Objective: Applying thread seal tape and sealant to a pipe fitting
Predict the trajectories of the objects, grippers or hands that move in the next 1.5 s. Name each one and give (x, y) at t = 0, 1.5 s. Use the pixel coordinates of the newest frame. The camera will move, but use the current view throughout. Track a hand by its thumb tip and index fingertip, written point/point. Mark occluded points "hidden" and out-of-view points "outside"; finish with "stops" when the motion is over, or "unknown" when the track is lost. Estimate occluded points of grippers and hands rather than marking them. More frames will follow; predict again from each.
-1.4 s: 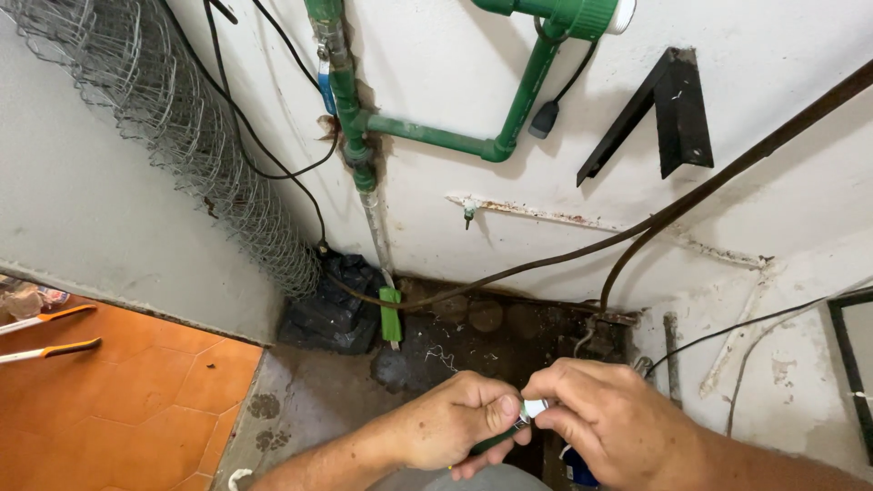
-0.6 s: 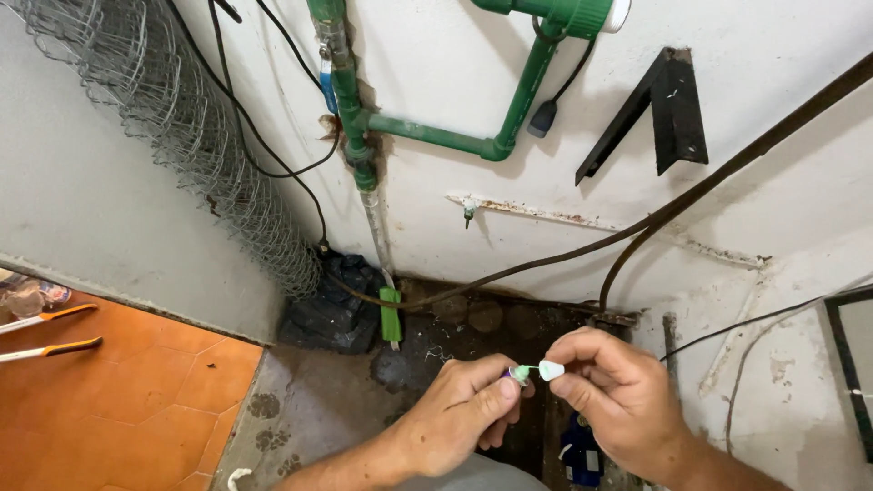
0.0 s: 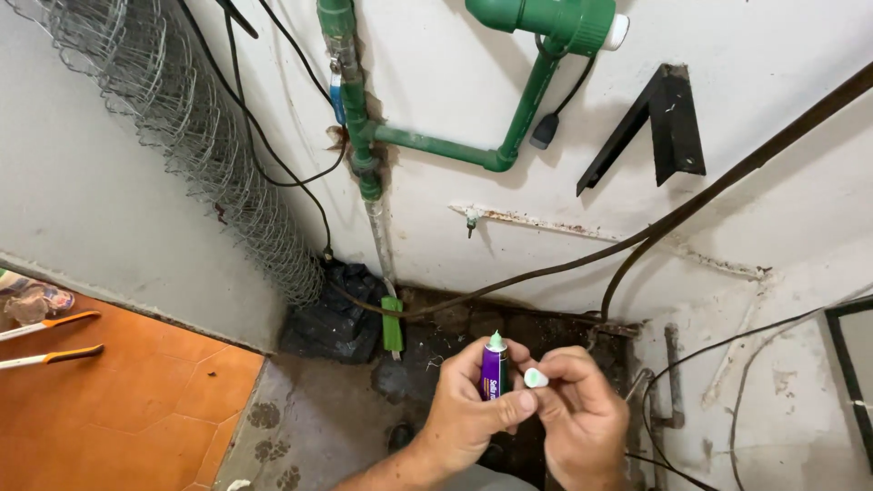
purple, green and yellow sealant tube: (494, 378) (407, 344)
small white tube cap: (535, 379) (420, 307)
left hand: (536, 397)/(525, 362) (433, 316)/(425, 304)
right hand: (534, 388)/(539, 373) (405, 379)/(418, 360)

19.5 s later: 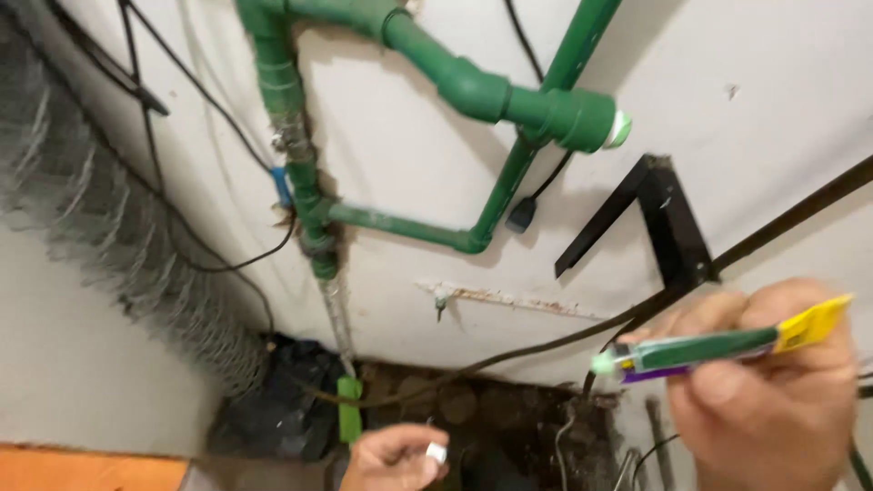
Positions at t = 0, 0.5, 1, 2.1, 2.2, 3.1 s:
purple, green and yellow sealant tube: (723, 346) outside outside outside outside outside
small white tube cap: (436, 451) outside outside outside outside outside
left hand: (437, 465)/(442, 438) outside outside outside outside outside
right hand: (701, 376)/(746, 330) outside outside outside outside outside

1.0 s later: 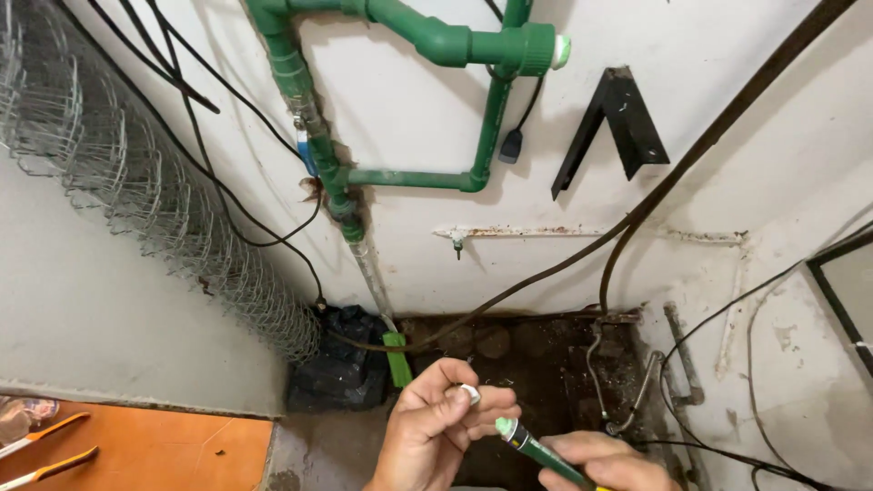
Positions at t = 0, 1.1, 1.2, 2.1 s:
purple, green and yellow sealant tube: (550, 460) outside outside (583, 466)
small white tube cap: (469, 394) (526, 465) (528, 469) (523, 444)
left hand: (471, 392)/(473, 384) (537, 486)/(526, 456) outside/(530, 463) (528, 441)/(524, 433)
right hand: outside/(590, 464) outside outside (578, 472)/(592, 467)

